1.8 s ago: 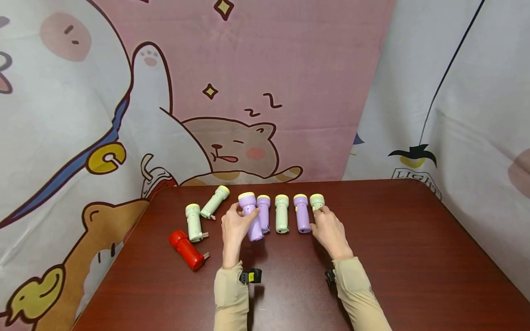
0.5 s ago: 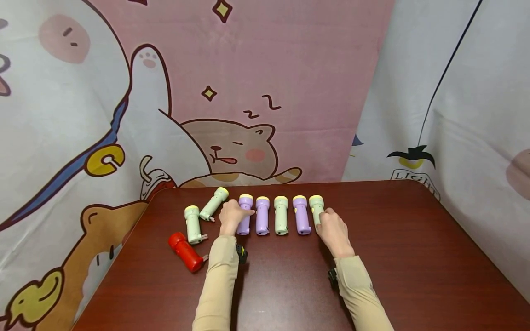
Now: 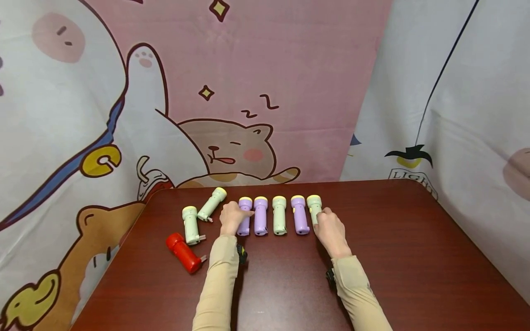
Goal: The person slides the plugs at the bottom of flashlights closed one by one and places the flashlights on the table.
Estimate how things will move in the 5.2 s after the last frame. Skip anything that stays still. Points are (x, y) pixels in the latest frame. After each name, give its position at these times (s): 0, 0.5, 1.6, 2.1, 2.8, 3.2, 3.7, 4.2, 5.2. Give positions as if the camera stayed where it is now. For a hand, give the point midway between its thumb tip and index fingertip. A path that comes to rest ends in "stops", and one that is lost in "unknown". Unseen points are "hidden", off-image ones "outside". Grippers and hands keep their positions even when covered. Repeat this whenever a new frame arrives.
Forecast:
pale green flashlight: (212, 204) (212, 204) (212, 204) (213, 202) (214, 202) (219, 195) (226, 191) (233, 191) (243, 205)
left hand: (250, 214) (250, 214) (228, 194) (216, 205) (217, 203) (221, 196) (229, 189) (237, 188) (247, 202)

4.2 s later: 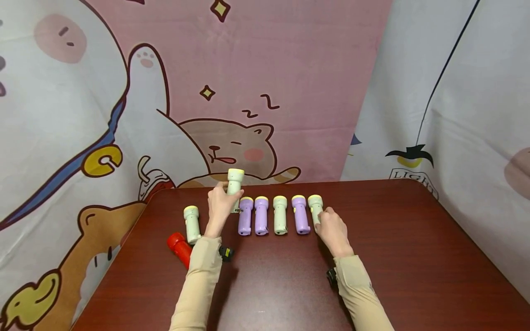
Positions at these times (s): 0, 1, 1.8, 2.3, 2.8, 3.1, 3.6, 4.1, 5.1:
pale green flashlight: (234, 190) (244, 205) (249, 211) (255, 213) (258, 212) stops
left hand: (238, 188) (248, 201) (253, 207) (258, 210) (262, 210) stops
right hand: (322, 224) (322, 224) (302, 218) (277, 226) (269, 229) stops

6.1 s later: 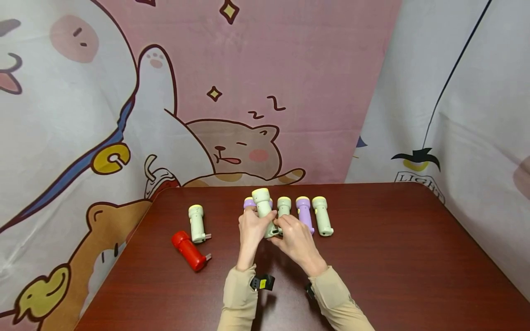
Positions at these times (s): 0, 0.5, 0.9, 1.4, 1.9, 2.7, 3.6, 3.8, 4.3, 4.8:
pale green flashlight: (265, 212) (265, 212) (264, 213) (262, 213) (259, 212) (237, 209) (230, 216) stops
left hand: (271, 212) (270, 212) (269, 212) (266, 211) (263, 211) (240, 207) (237, 219) (237, 219) (232, 214) (202, 209)
right hand: (276, 233) (275, 235) (274, 234) (284, 224) (319, 216) (327, 226) stops

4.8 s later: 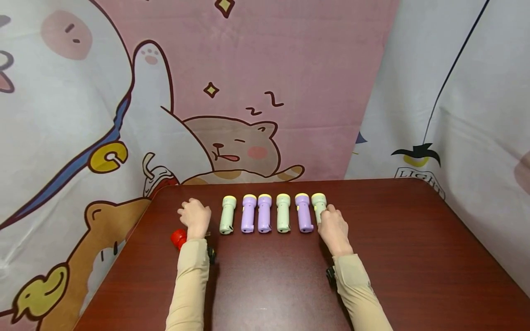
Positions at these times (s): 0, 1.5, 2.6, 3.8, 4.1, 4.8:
pale green flashlight: hidden (198, 210) (215, 200) (246, 202) (249, 202) (254, 202)
left hand: (201, 207) (202, 210) (217, 198) (247, 199) (250, 199) (255, 199)

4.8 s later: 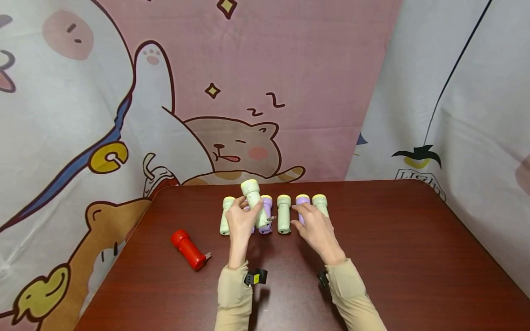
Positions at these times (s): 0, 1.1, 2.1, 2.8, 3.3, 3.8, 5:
left hand: (256, 200) (263, 201) (267, 205) stops
right hand: (295, 216) (274, 222) (274, 223) (274, 224) (274, 224) (273, 225) (273, 229)

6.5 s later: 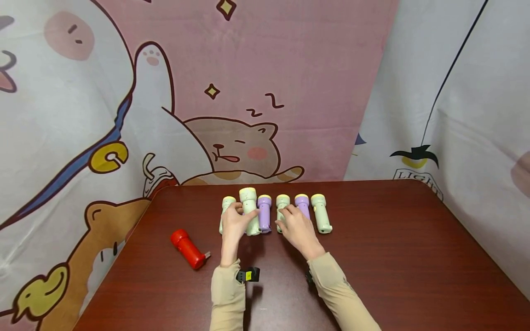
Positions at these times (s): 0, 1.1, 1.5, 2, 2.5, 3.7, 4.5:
pale green flashlight: (250, 211) (213, 208) (210, 214) stops
left hand: (252, 209) (217, 209) (213, 215) (212, 215) (210, 215) (183, 242) (189, 249)

